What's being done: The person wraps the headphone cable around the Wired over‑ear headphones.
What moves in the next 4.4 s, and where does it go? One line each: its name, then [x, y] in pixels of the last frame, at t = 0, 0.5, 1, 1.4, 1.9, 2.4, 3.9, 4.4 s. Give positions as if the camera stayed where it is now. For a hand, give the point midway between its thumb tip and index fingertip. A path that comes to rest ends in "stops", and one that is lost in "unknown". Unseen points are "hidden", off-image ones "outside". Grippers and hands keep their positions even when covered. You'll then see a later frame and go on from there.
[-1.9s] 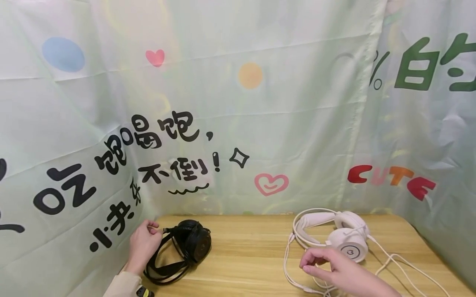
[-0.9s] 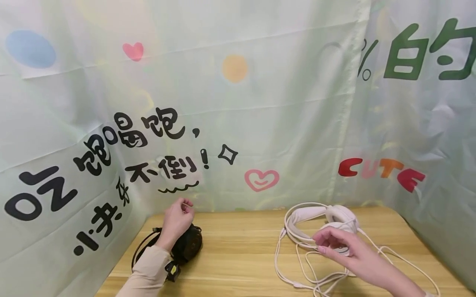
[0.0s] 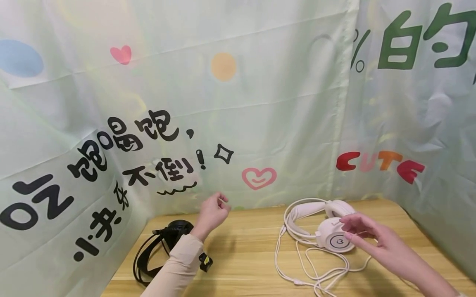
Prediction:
left hand: [232, 206] [255, 206] [276, 209] [285, 211] [291, 212] [292, 215] [295, 223] [292, 219]
right hand: [349, 231] [366, 227] [375, 227] [379, 229] [378, 231] [371, 237] [368, 239] [366, 240]

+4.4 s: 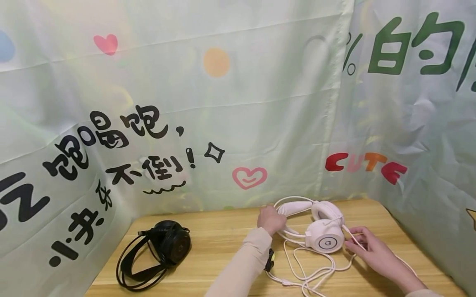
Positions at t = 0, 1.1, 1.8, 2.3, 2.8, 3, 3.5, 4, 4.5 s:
white wired over-ear headphones: [313, 225] [305, 223] [294, 219] [283, 219] [272, 221] [267, 222] [251, 232] [237, 231] [231, 230]
left hand: [282, 218] [275, 214] [265, 214] [256, 217] [249, 217] [245, 218] [229, 230] [218, 228] [209, 227]
right hand: [353, 239] [346, 232] [334, 226] [325, 222] [312, 218] [307, 217] [291, 217] [274, 214] [267, 212]

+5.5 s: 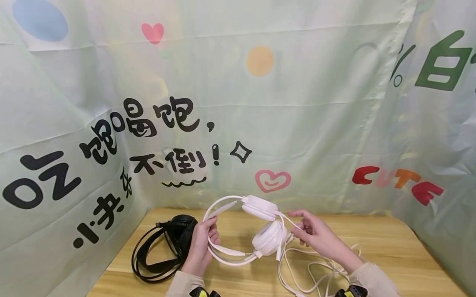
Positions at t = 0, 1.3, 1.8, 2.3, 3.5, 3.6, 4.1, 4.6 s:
white wired over-ear headphones: [248, 229] [244, 222] [245, 220] [245, 216] [258, 222] [256, 221] [254, 220] [251, 219]
right hand: [294, 224] [285, 233] [278, 247] [269, 261] [246, 253] [247, 255] [252, 267] [261, 273]

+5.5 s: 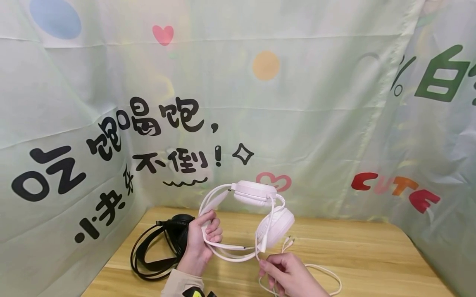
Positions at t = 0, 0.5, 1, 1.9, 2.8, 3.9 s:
white wired over-ear headphones: [250, 219] [250, 220] [252, 223] [252, 223] [252, 223] [255, 238]
right hand: [265, 274] [273, 270] [278, 269] [285, 264] [294, 258] unknown

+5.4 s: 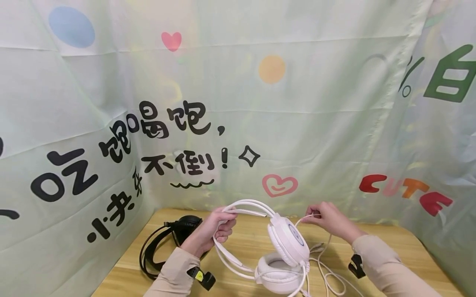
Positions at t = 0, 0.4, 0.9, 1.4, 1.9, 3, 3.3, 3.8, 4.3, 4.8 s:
white wired over-ear headphones: [268, 247] [268, 250] [268, 251] [267, 252] [264, 249] [260, 240] [261, 239] [258, 233] [259, 231] [260, 229]
left hand: [239, 219] [240, 220] [243, 221] [248, 223] [248, 221] [244, 216] [243, 213] [237, 211] stops
right hand: [309, 223] [310, 218] [314, 211] [311, 203] [315, 198] [311, 201] [312, 201] [315, 205] stops

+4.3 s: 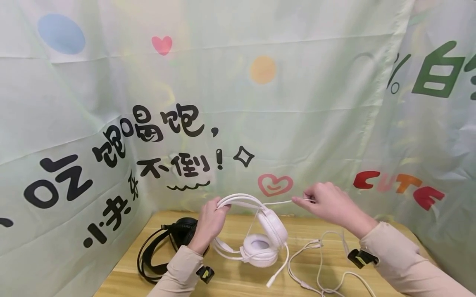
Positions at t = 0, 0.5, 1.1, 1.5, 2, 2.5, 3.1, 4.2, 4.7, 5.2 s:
white wired over-ear headphones: [254, 230] [255, 228] [254, 224] [251, 224] [250, 219] [251, 214] [250, 212] [255, 212] [252, 207] [255, 207]
left hand: [230, 210] [230, 208] [227, 211] [223, 213] [223, 209] [223, 205] stops
right hand: [309, 205] [310, 206] [310, 208] [309, 213] [304, 216] [300, 220] [294, 225] [285, 239] [279, 244] [272, 253]

